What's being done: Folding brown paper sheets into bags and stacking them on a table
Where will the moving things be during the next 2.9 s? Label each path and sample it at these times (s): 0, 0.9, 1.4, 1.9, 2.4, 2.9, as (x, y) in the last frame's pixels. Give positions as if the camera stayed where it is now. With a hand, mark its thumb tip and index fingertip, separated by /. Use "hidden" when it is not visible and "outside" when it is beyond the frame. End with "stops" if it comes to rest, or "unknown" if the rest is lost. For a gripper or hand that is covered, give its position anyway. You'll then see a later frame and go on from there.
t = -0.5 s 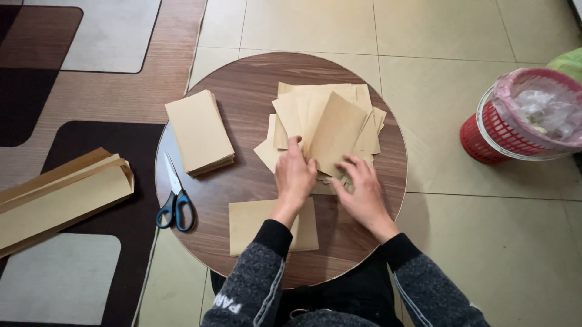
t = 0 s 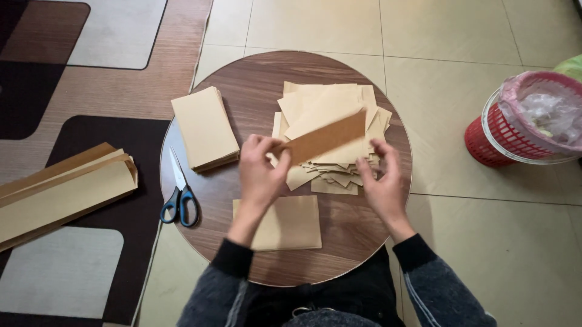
brown paper sheet: (324, 138) (281, 248) (276, 224) stops
left hand: (287, 153)/(286, 148) (244, 249)/(241, 251) (242, 226)/(232, 236) (245, 226)/(233, 234) (256, 235)/(239, 202) (263, 260)/(272, 191)
right hand: (357, 161)/(368, 143) (317, 239)/(319, 245) (311, 220)/(319, 229) (308, 219)/(318, 228) (307, 220)/(323, 203) (302, 255)/(295, 196)

